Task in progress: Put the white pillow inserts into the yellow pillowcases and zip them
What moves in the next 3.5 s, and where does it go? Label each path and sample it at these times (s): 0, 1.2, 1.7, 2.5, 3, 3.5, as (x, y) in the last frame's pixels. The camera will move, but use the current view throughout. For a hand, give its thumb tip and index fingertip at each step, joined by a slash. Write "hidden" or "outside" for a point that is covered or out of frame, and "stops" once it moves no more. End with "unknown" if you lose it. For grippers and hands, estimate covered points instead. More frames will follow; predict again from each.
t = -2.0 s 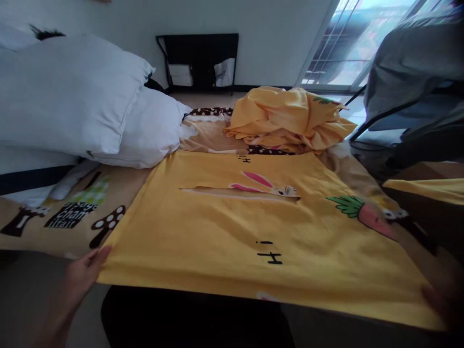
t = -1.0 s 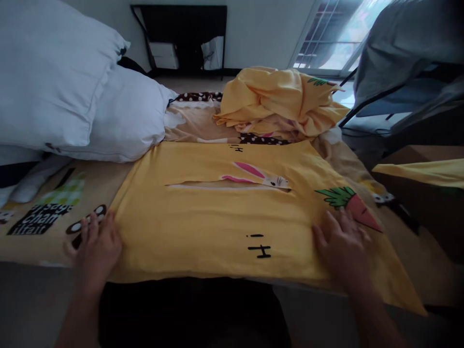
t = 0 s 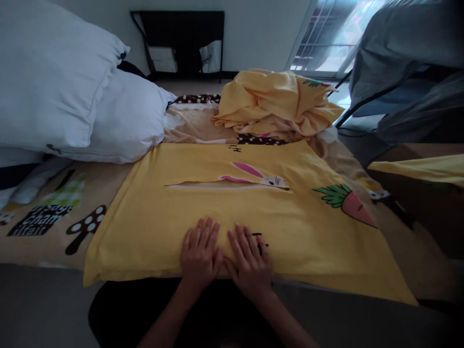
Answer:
yellow rabbit-print pillowcase: (236, 208) (235, 204) (233, 207) (228, 207) (224, 203) (222, 195)
left hand: (220, 244)/(221, 222) (114, 254)/(109, 232) (192, 157)/(191, 149) (163, 153)/(160, 146) (151, 145)/(148, 142) (207, 169)/(213, 161)
right hand: (225, 253)/(227, 230) (329, 248)/(336, 225) (252, 162)/(253, 153) (221, 162)/(221, 153) (289, 154)/(295, 148) (246, 167)/(241, 157)

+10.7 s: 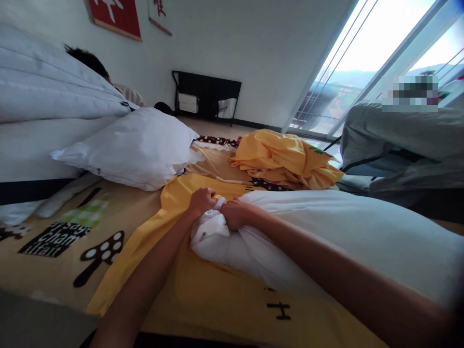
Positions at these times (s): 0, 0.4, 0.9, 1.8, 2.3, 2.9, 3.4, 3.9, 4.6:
yellow rabbit-print pillowcase: (203, 276) (205, 268) (203, 275) (200, 288) (207, 309) (191, 263) (238, 294) (211, 262) (192, 312)
white pillow insert: (334, 246) (347, 245) (338, 245) (334, 244) (334, 239) (336, 236) (348, 240) (352, 260) (358, 297)
left hand: (214, 198)/(213, 201) (203, 204)/(196, 207) (225, 185)/(216, 194) (199, 242)/(203, 242) (230, 261)/(217, 267) (256, 313)/(238, 303) (252, 237)/(236, 244) (291, 300)/(272, 297) (213, 206)/(208, 194)
right hand: (228, 227)/(221, 222) (251, 206)/(248, 199) (229, 230)/(226, 222) (230, 228)/(225, 217) (216, 233)/(212, 232) (304, 253)/(277, 231) (292, 262)/(266, 251) unknown

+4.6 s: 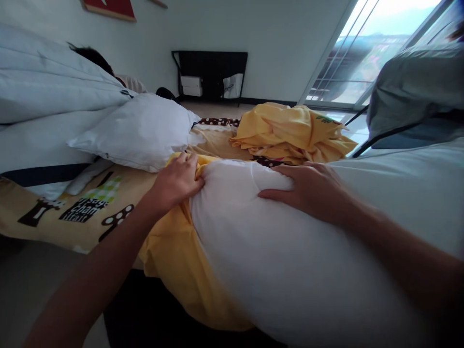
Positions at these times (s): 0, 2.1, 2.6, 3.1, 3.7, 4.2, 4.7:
yellow rabbit-print pillowcase: (181, 256) (256, 178) (279, 192) (242, 229) hidden (282, 190) (255, 163)
white pillow insert: (326, 246) hidden hidden hidden hidden outside (367, 265)
left hand: (201, 176)/(197, 167) (358, 259)/(335, 247) (120, 167)/(141, 143) (100, 217)/(79, 186) unknown

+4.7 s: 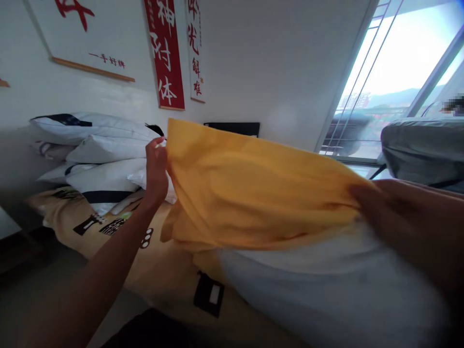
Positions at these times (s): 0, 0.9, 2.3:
yellow rabbit-print pillowcase: (246, 193) (235, 195) (253, 205)
white pillow insert: (334, 280) (320, 268) (308, 276)
left hand: (162, 147)/(167, 143) (194, 177)/(198, 176) (181, 220)/(180, 215)

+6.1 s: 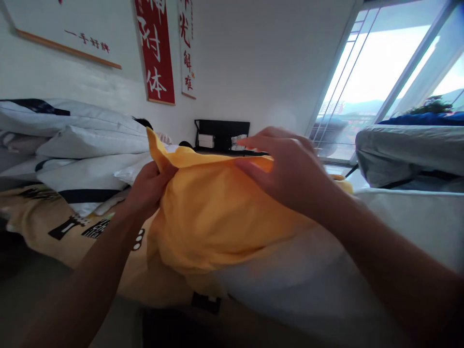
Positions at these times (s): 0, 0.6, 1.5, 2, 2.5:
yellow rabbit-print pillowcase: (225, 213) (219, 218) (212, 219) (210, 205) (220, 221)
white pillow insert: (326, 266) (346, 275) (347, 292) (342, 293) (331, 292)
left hand: (184, 164)/(183, 168) (173, 171)/(160, 164) (157, 165)/(151, 164) unknown
right hand: (240, 159)/(238, 149) (209, 167)/(219, 175) (210, 169)/(212, 167) (224, 158)/(230, 168) (225, 162)/(229, 170)

